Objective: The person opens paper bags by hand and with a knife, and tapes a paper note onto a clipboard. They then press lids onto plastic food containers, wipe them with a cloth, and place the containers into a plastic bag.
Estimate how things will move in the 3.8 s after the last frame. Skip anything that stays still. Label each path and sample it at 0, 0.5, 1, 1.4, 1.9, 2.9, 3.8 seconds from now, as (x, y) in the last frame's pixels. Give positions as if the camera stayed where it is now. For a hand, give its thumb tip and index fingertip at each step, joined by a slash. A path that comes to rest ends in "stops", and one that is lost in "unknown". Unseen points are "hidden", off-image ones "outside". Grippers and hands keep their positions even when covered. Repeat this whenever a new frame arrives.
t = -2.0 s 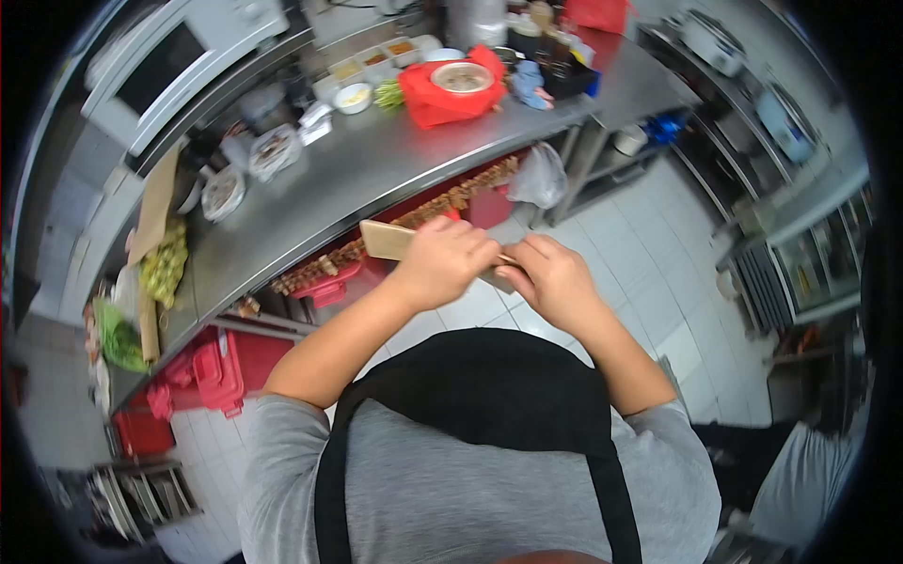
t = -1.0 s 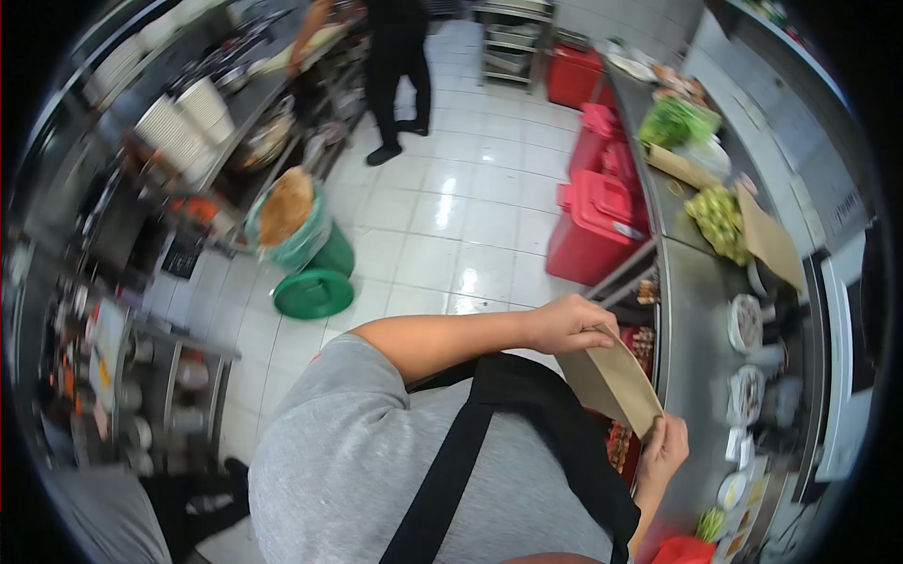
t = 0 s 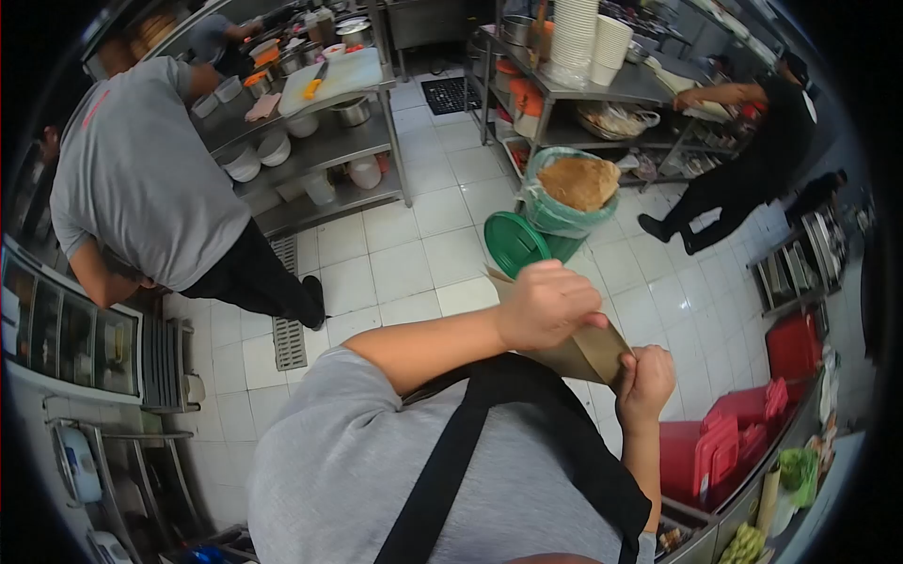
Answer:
brown paper bag: (581, 350) (445, 160) (377, 128) (261, 148) (242, 112) (300, 92) (296, 85)
large knife with orange handle: (316, 80) (316, 80) (316, 80) (316, 80) (315, 76) (370, 103) (342, 84)
left hand: (603, 328)/(583, 312) (425, 118)/(411, 126) (351, 115)/(346, 122) (228, 138)/(227, 143) (225, 94)/(223, 99) (326, 76)/(339, 66) (329, 78)/(333, 75)
right hand: (619, 352)/(629, 360) (616, 215)/(619, 214) (419, 113)/(414, 101) (313, 104)/(313, 104) (297, 90)/(304, 88) (378, 107)/(385, 100) (348, 92)/(354, 84)

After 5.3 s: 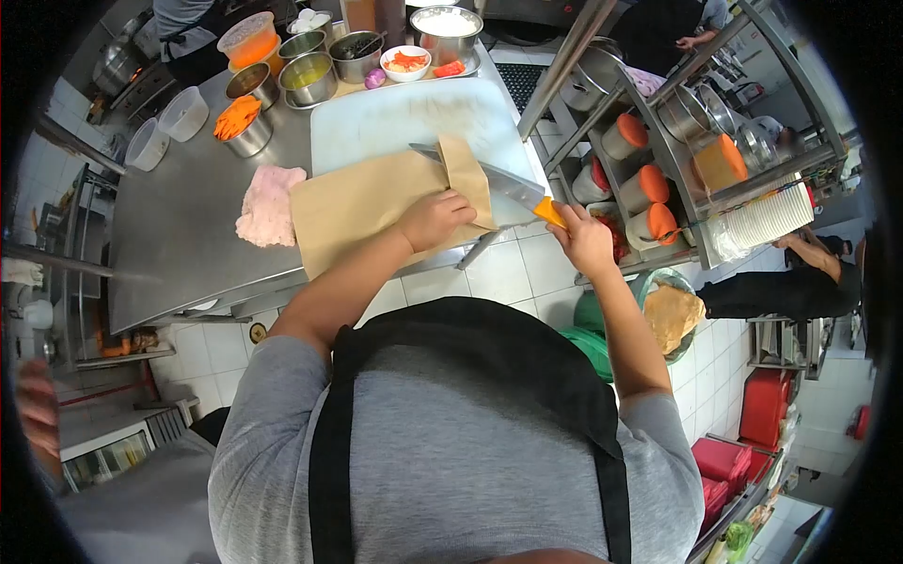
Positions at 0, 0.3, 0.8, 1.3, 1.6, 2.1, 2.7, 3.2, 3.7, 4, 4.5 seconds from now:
brown paper bag: (384, 209) (376, 221) (378, 218) (379, 219) (380, 222) (408, 236) (525, 299) (653, 342) (669, 391) (687, 446) (668, 472)
large knife with orange handle: (505, 183) (474, 173) (477, 175) (493, 134) (482, 133) (482, 142) stops
strip of brown paper: hidden hidden (458, 188) (458, 188) (458, 188) (440, 174) (646, 301) (673, 321) stops
left hand: (461, 221)/(468, 219) (469, 215)/(466, 196) (453, 207)/(431, 174) (454, 208)/(431, 176) (439, 181)/(417, 145) (420, 181)/(405, 136) (521, 252)/(522, 251) (657, 307)/(657, 305) (696, 372)/(700, 371) (704, 444)/(718, 430) (677, 453)/(679, 440)
right hand: (549, 225)/(555, 204) (512, 214)/(520, 194) (520, 219)/(524, 198) (525, 187)/(533, 171) (517, 179)/(525, 163) (460, 199)/(477, 189) (651, 318)/(656, 314) (692, 322)/(680, 318) (681, 410)/(677, 406) (694, 463)/(691, 464) (683, 445)/(680, 450)

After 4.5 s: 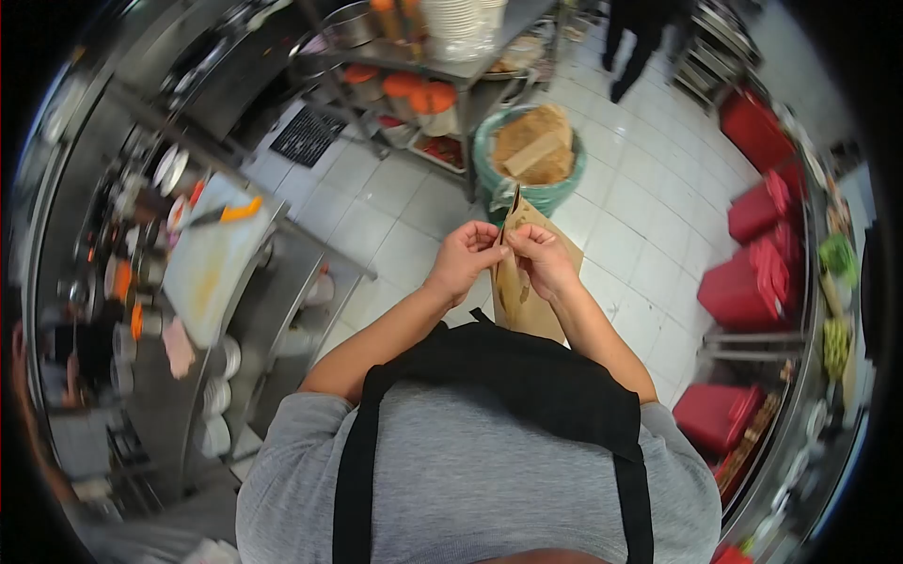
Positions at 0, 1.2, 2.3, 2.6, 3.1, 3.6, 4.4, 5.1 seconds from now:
brown paper bag: (533, 275) (354, 177) (207, 260) (181, 254) (187, 249) (192, 229) (225, 222) (203, 221)
left hand: (507, 247)/(500, 231) (272, 240)/(275, 224) (191, 348)/(200, 343) (172, 343)/(165, 340) (158, 322)/(152, 313) (120, 368)/(116, 335) (142, 281)/(158, 291) (166, 259)/(176, 260)
right hand: (510, 231)/(516, 239) (256, 120)/(261, 103) (202, 261)/(196, 248) (194, 233)/(189, 220) (202, 219)/(195, 205) (203, 220)/(195, 206) (182, 224)/(176, 210) (174, 233)/(167, 220)

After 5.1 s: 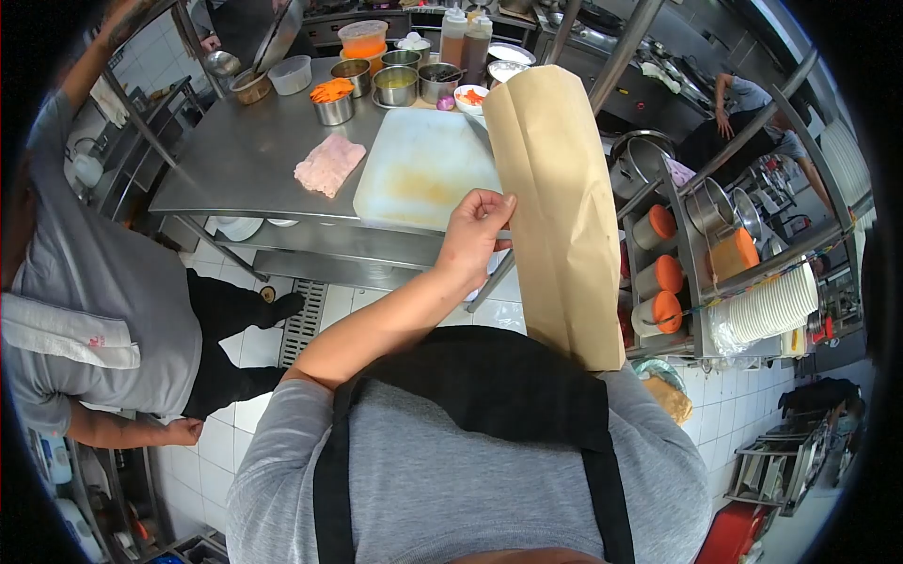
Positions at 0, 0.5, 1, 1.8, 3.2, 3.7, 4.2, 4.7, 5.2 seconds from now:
brown paper bag: (557, 219) (462, 178) (443, 207) (416, 198) stops
large knife with orange handle: (480, 127) (480, 127) (480, 127) (554, 218) (573, 296) stops
left hand: (510, 193)/(509, 204) (364, 173)/(359, 179) (376, 242)/(378, 246) (346, 229)/(350, 232) (340, 228)/(346, 226) stops
right hand: (508, 153)/(517, 132) (512, 172)/(521, 149) (469, 224)/(468, 202) (579, 275)/(590, 268) (597, 360)/(610, 350) stops

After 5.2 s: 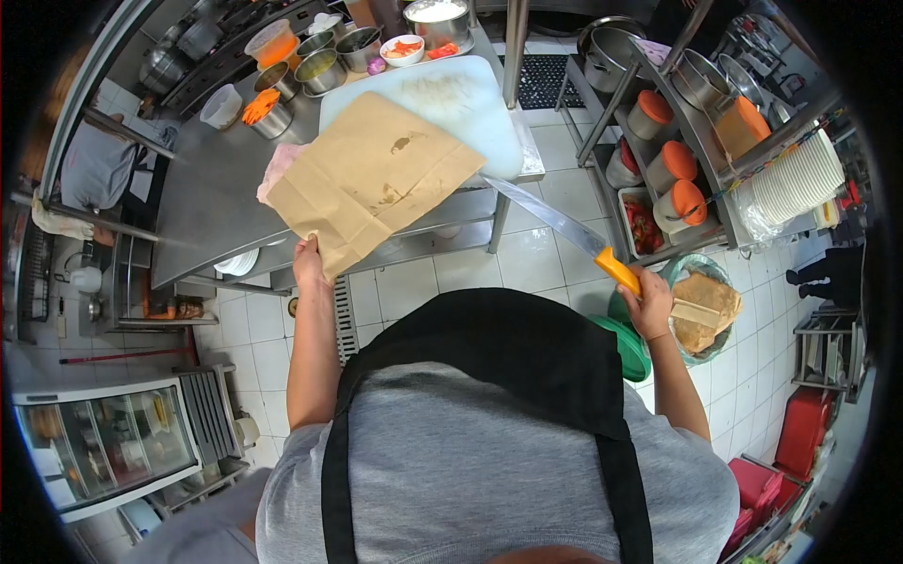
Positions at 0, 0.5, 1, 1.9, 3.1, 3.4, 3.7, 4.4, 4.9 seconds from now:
brown paper bag: (372, 179) (372, 180) (373, 180) (374, 181) (362, 187) (363, 193) (361, 195) (341, 206) (328, 266)
large knife with orange handle: (566, 228) (563, 229) (563, 229) (520, 211) (475, 189) (461, 187) (468, 180) (438, 137) (413, 98)
left hand: (309, 234)/(314, 231) (308, 234)/(313, 232) (310, 232)/(313, 234) (413, 224)/(435, 218) (428, 194)/(438, 200) (425, 207)/(433, 215) (407, 234)/(422, 239) (344, 270)/(353, 272) (316, 349)/(308, 339)
right hand: (620, 287)/(632, 272) (620, 287)/(632, 271) (620, 287)/(633, 271) (561, 271)/(573, 251) (512, 226)/(528, 208) (497, 226)/(512, 207) (513, 219)/(526, 202) (492, 188)/(508, 175) (461, 128)/(470, 109)

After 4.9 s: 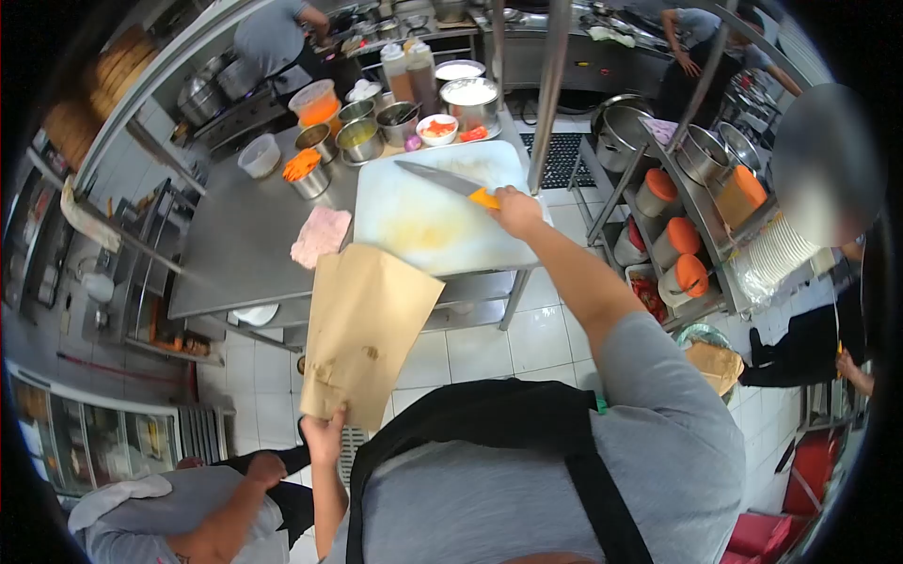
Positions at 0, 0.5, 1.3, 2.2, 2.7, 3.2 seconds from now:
brown paper bag: (361, 331) (465, 397) outside outside hidden hidden
large knife with orange handle: (451, 183) (499, 207) hidden hidden hidden hidden
left hand: (343, 407)/(335, 397) (421, 402)/(410, 395) outside unknown
right hand: (490, 213)/(499, 195) (534, 413)/(537, 401) outside outside unknown

